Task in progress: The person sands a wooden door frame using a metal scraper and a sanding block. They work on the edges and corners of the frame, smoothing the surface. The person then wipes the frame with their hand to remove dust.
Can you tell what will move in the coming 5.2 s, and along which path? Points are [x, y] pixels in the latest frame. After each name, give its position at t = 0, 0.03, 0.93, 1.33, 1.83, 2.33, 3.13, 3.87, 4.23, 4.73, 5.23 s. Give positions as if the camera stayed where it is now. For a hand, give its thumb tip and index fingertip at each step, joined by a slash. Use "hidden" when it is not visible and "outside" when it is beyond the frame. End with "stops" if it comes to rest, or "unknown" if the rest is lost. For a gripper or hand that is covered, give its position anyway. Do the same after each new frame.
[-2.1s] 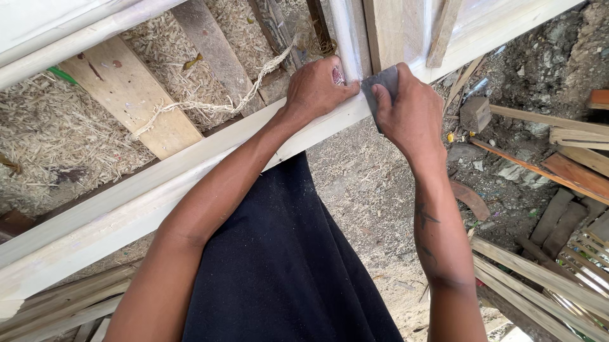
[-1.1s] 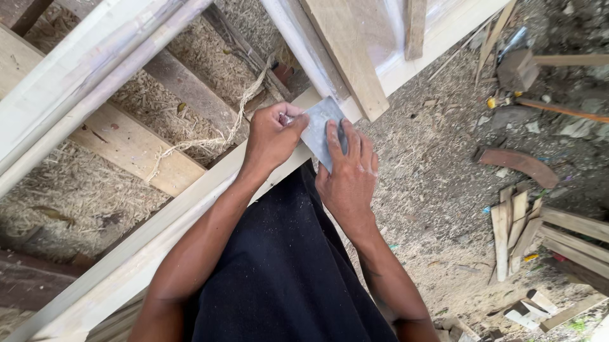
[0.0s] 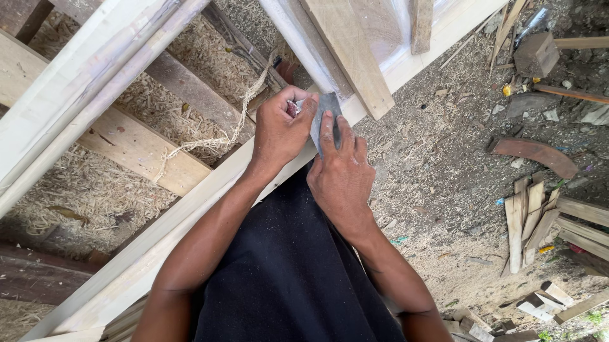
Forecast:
grey metal scraper blade: [327, 125] [327, 124] [326, 114] [323, 113] [321, 108] [317, 103] [312, 112] [315, 132] [322, 141] [404, 155] [316, 134]
red sandpaper piece: [294, 107] [295, 105] [300, 101] [298, 96] [297, 91] [294, 82] hidden hidden hidden hidden hidden
left hand: [317, 98]/[314, 105] [317, 97]/[314, 103] [319, 93]/[315, 100] [317, 88]/[312, 95] [313, 85]/[308, 93] [310, 81]/[305, 89] [303, 90]/[304, 96] [314, 94]/[309, 102] [323, 91]/[312, 105] [316, 101]/[296, 107] [322, 116]/[320, 114]
right hand: [324, 157]/[330, 115] [324, 157]/[330, 115] [329, 155]/[337, 116] [325, 151]/[335, 112] [325, 146]/[333, 108] [319, 137]/[325, 112] [286, 138]/[294, 137] [327, 162]/[338, 127] [333, 162]/[347, 131] [391, 165]/[391, 151] [324, 141]/[338, 117]

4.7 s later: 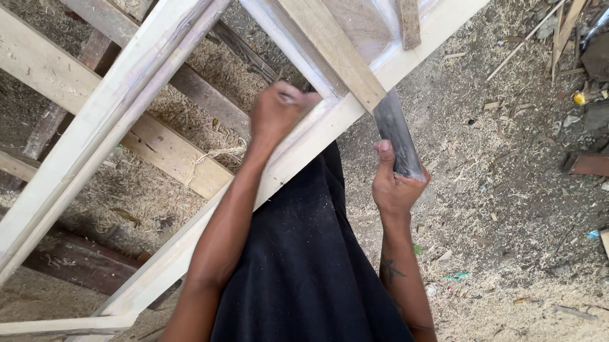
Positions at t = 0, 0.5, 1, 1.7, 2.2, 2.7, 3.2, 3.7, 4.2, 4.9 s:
grey metal scraper blade: [399, 135] [310, 120] [302, 107] [309, 113] [318, 118] [318, 119] [319, 116] [318, 106] [318, 111] [323, 114]
left hand: [315, 97]/[299, 105] [310, 102]/[314, 104] [300, 87]/[305, 95] [307, 96]/[310, 98] [316, 99]/[319, 103] [316, 103]/[316, 109] [313, 99]/[312, 105] [315, 90]/[312, 93] [314, 94]/[316, 104] [320, 100]/[324, 108]
right hand: [384, 145]/[387, 134] [319, 128]/[325, 102] [317, 119]/[319, 91] [330, 125]/[327, 97] [336, 130]/[334, 103] [339, 137]/[332, 108] [326, 121]/[330, 101] [332, 121]/[331, 95] [340, 122]/[334, 102] [349, 132]/[339, 106]

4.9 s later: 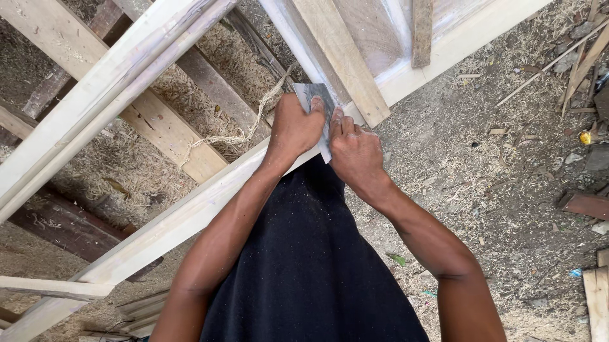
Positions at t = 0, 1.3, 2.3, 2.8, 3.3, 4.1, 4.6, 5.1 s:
grey metal scraper blade: [322, 116] [328, 125] [369, 117] [367, 117] [371, 121] [384, 123] [367, 126] [360, 128]
left hand: [320, 102]/[323, 110] [328, 106]/[328, 114] [340, 114]/[319, 101] [333, 106]/[325, 102] [333, 105]/[320, 104] [324, 113]/[322, 108] [333, 130]/[334, 107] [332, 117]/[331, 107]
right hand: [345, 138]/[339, 110] [347, 145]/[344, 117] [351, 129]/[357, 125] [348, 130]/[358, 124] [353, 130]/[361, 123] [362, 129]/[373, 119] [350, 136]/[361, 124] [348, 135]/[354, 135]

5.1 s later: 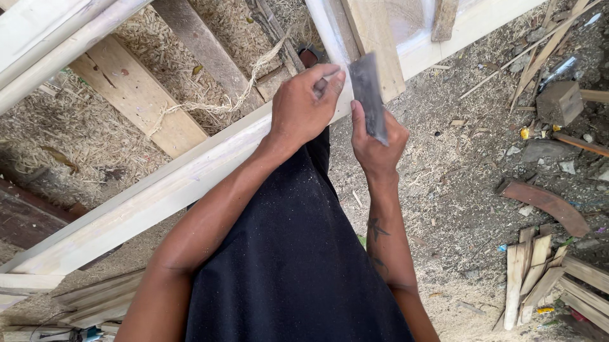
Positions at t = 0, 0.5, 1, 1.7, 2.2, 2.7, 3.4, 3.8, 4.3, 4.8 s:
grey metal scraper blade: [368, 98] [355, 108] [327, 109] [315, 118] [364, 66] [361, 46] [362, 43] [363, 48] [364, 41] [369, 27]
left hand: [342, 82]/[338, 71] [344, 67]/[346, 71] [293, 69]/[289, 80] [297, 86]/[299, 74] [332, 53]/[315, 52] [338, 41]/[311, 38] [337, 40]/[315, 42] [337, 39]/[315, 42] [338, 42]/[316, 44] [341, 43]/[315, 46]
right hand: [356, 104]/[360, 106] [357, 116]/[369, 92] [322, 105]/[336, 84] [316, 106]/[333, 101] [354, 63]/[370, 61] [348, 36]/[369, 30] [351, 34]/[368, 33] [351, 39]/[365, 41] [349, 38]/[363, 40] [349, 35]/[378, 33]

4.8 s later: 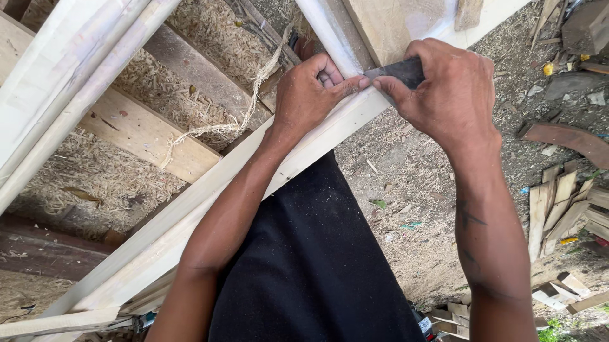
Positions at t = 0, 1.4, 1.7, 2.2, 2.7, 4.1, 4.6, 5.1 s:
grey metal scraper blade: [400, 75] [376, 102] [358, 97] [340, 88] [343, 90] [324, 67] [314, 68] [455, 28]
left hand: [365, 87]/[335, 90] [360, 85]/[344, 80] [358, 85]/[344, 78] [361, 81]/[347, 76] [361, 89]/[347, 79] [365, 74]/[347, 65] [360, 69]/[347, 63] outside
right hand: [377, 85]/[411, 80] [373, 81]/[403, 88] [371, 79]/[403, 81] [369, 73]/[404, 74] [365, 85]/[398, 87] [369, 69]/[410, 64] [361, 70]/[404, 59] outside

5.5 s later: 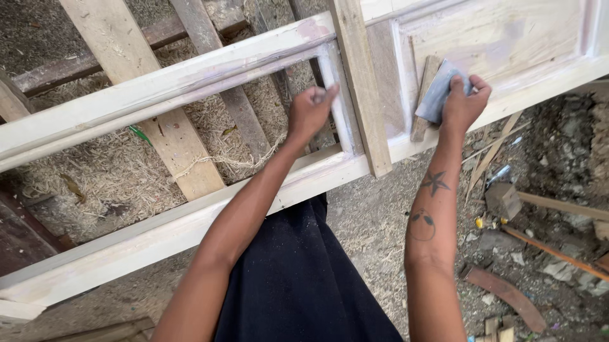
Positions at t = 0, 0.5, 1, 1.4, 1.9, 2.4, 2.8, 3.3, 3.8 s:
grey metal scraper blade: [442, 93] [452, 107] [464, 170] stops
short wooden sanding stick: [425, 96] [425, 96] [413, 135] [315, 200] [332, 190] [311, 195] [334, 204] [315, 215] [297, 206]
red sandpaper piece: hidden [285, 155] [267, 159] [282, 164] [295, 165] [295, 158] [302, 170] [289, 158] [293, 155]
left hand: [336, 89]/[325, 108] [283, 105]/[298, 121] [253, 108]/[273, 121] [254, 114]/[277, 121] [290, 161]/[292, 145] [291, 154]/[300, 151] [306, 171]/[314, 162] [298, 165]/[300, 157] [298, 165]/[299, 154]
right hand: [458, 78]/[471, 78] [457, 93]/[472, 88] [411, 139]/[428, 116] [310, 191]/[315, 174] [310, 176]/[308, 175] [293, 185]/[295, 183] [316, 184]/[315, 179] [314, 193]/[329, 166] [301, 175]/[284, 166]

